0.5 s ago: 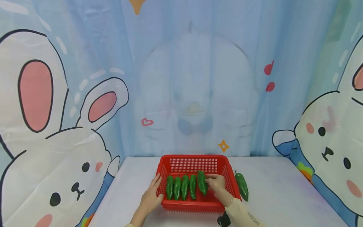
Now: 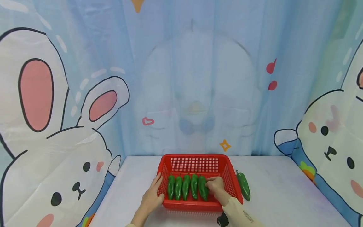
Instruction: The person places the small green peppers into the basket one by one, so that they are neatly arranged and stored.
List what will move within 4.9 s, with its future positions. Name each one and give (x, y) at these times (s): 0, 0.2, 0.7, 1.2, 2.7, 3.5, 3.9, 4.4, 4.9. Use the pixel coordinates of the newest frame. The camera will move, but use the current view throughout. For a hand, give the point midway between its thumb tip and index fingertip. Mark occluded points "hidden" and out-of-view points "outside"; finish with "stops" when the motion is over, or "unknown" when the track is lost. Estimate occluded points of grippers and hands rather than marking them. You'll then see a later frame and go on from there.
right hand: (216, 180) (216, 182) (216, 183) (219, 177) (253, 169) (252, 178) (253, 180) (255, 181) (259, 178)

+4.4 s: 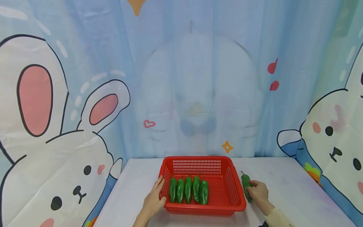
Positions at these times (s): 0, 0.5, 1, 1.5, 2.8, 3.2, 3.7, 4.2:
green pepper: (247, 187) (250, 184) (250, 179) (249, 176) (220, 172) (217, 173) (214, 178) (213, 184)
right hand: (258, 184) (263, 180) (263, 176) (261, 173) (234, 169) (230, 171) (227, 175) (225, 180)

